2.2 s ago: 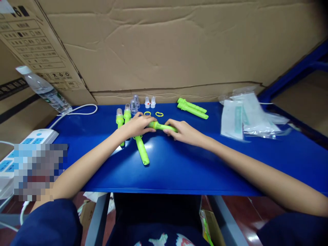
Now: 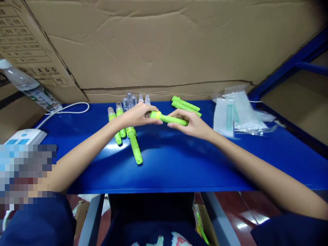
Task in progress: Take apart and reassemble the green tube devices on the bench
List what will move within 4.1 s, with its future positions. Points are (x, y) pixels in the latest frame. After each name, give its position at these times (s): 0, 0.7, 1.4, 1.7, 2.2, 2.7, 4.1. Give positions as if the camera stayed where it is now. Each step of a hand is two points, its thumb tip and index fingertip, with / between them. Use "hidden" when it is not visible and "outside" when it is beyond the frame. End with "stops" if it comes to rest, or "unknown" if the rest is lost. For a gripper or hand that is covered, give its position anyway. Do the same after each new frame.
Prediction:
green tube: (168, 119) (163, 116) (170, 119) (193, 115) (180, 114) stops
green tube: (135, 146) (135, 146) (135, 146) (135, 146) (135, 146) (160, 132) (179, 118)
yellow rubber ring: (158, 115) hidden hidden hidden (145, 117) stops
yellow rubber ring: hidden hidden hidden hidden (130, 131) hidden (162, 119)
left hand: (163, 124)/(158, 119) (150, 113)/(152, 109) (147, 110)/(150, 109) (143, 111)/(143, 113) (139, 105)/(136, 107) (147, 124)/(145, 118) (129, 114)/(131, 107)
right hand: (167, 126)/(167, 121) (161, 120)/(163, 118) (172, 126)/(174, 125) (191, 121)/(193, 118) (141, 131)/(150, 132) (150, 130)/(156, 131) (180, 115)/(182, 115)

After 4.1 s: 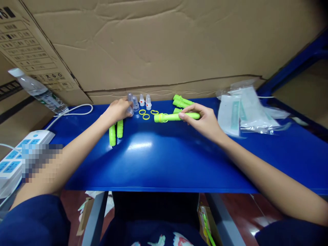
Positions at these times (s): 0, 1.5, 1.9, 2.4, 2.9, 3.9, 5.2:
green tube: (177, 117) (174, 123) (173, 123) (169, 124) (168, 126) (156, 126) (182, 122)
green tube: (120, 128) (120, 128) (124, 126) (120, 117) stops
green tube: (113, 134) (113, 134) (118, 132) (124, 138) stops
clear plastic cap: (129, 109) (139, 93) (130, 103) (125, 104) stops
yellow rubber ring: (161, 118) (158, 126) (158, 126) (157, 126) (156, 126) hidden (146, 116)
left hand: (130, 115)/(132, 108) (137, 100)/(141, 91) (131, 112)/(129, 97) (154, 121)/(148, 110) (157, 128)/(158, 125) (144, 116)/(143, 119) (118, 118)/(125, 115)
right hand: (179, 114)/(182, 114) (175, 122)/(177, 122) (174, 122)/(176, 122) (172, 121)/(175, 121) (173, 118)/(175, 119) (159, 128)/(163, 135) (185, 124)/(188, 120)

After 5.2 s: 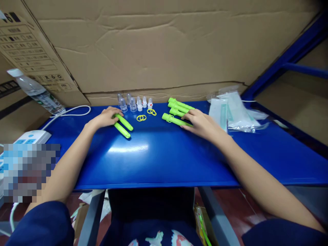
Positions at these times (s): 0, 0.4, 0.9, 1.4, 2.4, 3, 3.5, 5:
green tube: (176, 121) (169, 126) (169, 126) (169, 126) (169, 126) (169, 126) (169, 126) hidden
green tube: (125, 123) (134, 128) (144, 119) (153, 120) (161, 115) (154, 130) (153, 133) (165, 117)
clear plastic cap: hidden hidden hidden hidden hidden (143, 104) (136, 97) (124, 108)
yellow rubber ring: hidden hidden hidden hidden hidden (144, 135) (142, 138) (153, 120)
left hand: (117, 119)/(124, 117) (125, 126)/(131, 121) (134, 123)/(135, 117) (140, 121)/(138, 117) (137, 114)/(136, 118) (143, 111)/(144, 106) (140, 102)/(137, 96) (120, 127)/(116, 113)
right hand: (179, 124)/(182, 121) (137, 132)/(144, 128) (150, 122)/(148, 120) (161, 116)/(164, 120) (167, 112)/(169, 111) (157, 124)/(160, 126) (156, 126)/(158, 128) (170, 110)/(173, 115)

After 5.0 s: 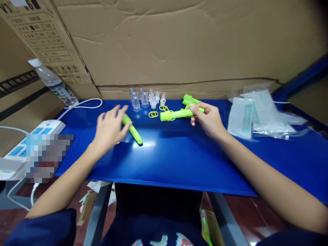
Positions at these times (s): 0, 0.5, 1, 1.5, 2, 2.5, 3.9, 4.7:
green tube: (180, 113) (176, 121) (189, 108) (184, 109) (178, 109) (178, 108) (204, 120) (204, 120)
green tube: (133, 130) (133, 130) (133, 130) (133, 130) (133, 130) (133, 130) (155, 129) (178, 113)
clear plastic cap: (121, 113) (121, 113) (121, 113) (121, 113) (121, 113) (121, 113) (133, 125) (151, 121)
yellow rubber ring: (167, 116) (159, 126) (168, 109) (165, 109) (161, 105) (158, 101) (154, 114) (154, 114)
yellow rubber ring: hidden hidden hidden hidden hidden hidden (140, 127) (160, 117)
left hand: (131, 122)/(128, 106) (108, 124)/(100, 113) (176, 114)/(169, 115) (165, 111)/(166, 104) (161, 103)/(162, 104) (155, 103)/(155, 106) (140, 131)/(141, 125) (159, 112)/(156, 126)
right hand: (188, 106)/(190, 112) (179, 113)/(182, 117) (196, 100)/(193, 107) (189, 103)/(192, 109) (180, 112)/(186, 114) (183, 111)/(189, 111) (172, 120)/(174, 131) (184, 112)/(188, 112)

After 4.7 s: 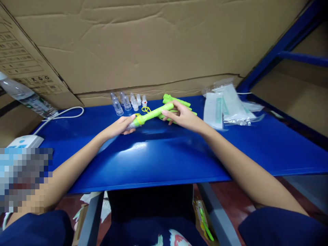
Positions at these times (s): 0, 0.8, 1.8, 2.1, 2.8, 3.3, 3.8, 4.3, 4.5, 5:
green tube: (153, 114) (164, 103) (165, 103) (162, 106) (166, 102) (161, 106) (155, 114) (148, 121) (145, 121) (186, 93)
clear plastic cap: (130, 125) (129, 124) (128, 95) (123, 102) (122, 103) hidden hidden hidden hidden hidden
white plastic insert: hidden (134, 122) (133, 106) stops
yellow rubber ring: (139, 120) (147, 108) (147, 109) (145, 111) (145, 109) (145, 108) hidden hidden hidden (132, 114)
left hand: (138, 115)/(138, 128) (133, 112)/(137, 120) (129, 102)/(132, 95) (124, 109)/(125, 98) (124, 109)/(125, 106) (144, 111)/(141, 106) (143, 120)/(142, 117) (135, 116)/(134, 120) (129, 116)/(128, 119) (131, 114)/(131, 119)
right hand: (159, 113)/(164, 112) (171, 101)/(172, 96) (171, 100)/(172, 97) (167, 103)/(168, 99) (171, 101)/(174, 97) (167, 104)/(169, 102) (162, 112)/(165, 110) (147, 126)/(156, 125) (147, 127)/(155, 126) (189, 94)/(196, 95)

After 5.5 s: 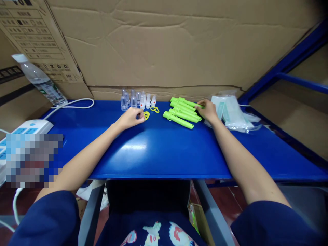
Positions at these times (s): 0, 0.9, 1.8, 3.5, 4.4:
green tube: (178, 120) (174, 119) (172, 119) (170, 120) (168, 121)
yellow rubber ring: (146, 115) (141, 118) hidden (139, 118) hidden
left hand: (142, 118)/(140, 120) (141, 115)/(140, 115) (153, 120)/(149, 119) unknown
right hand: (196, 107)/(196, 105) (170, 119)/(175, 117) (169, 121)/(175, 120) (169, 124)/(171, 119) (165, 121)/(169, 119)

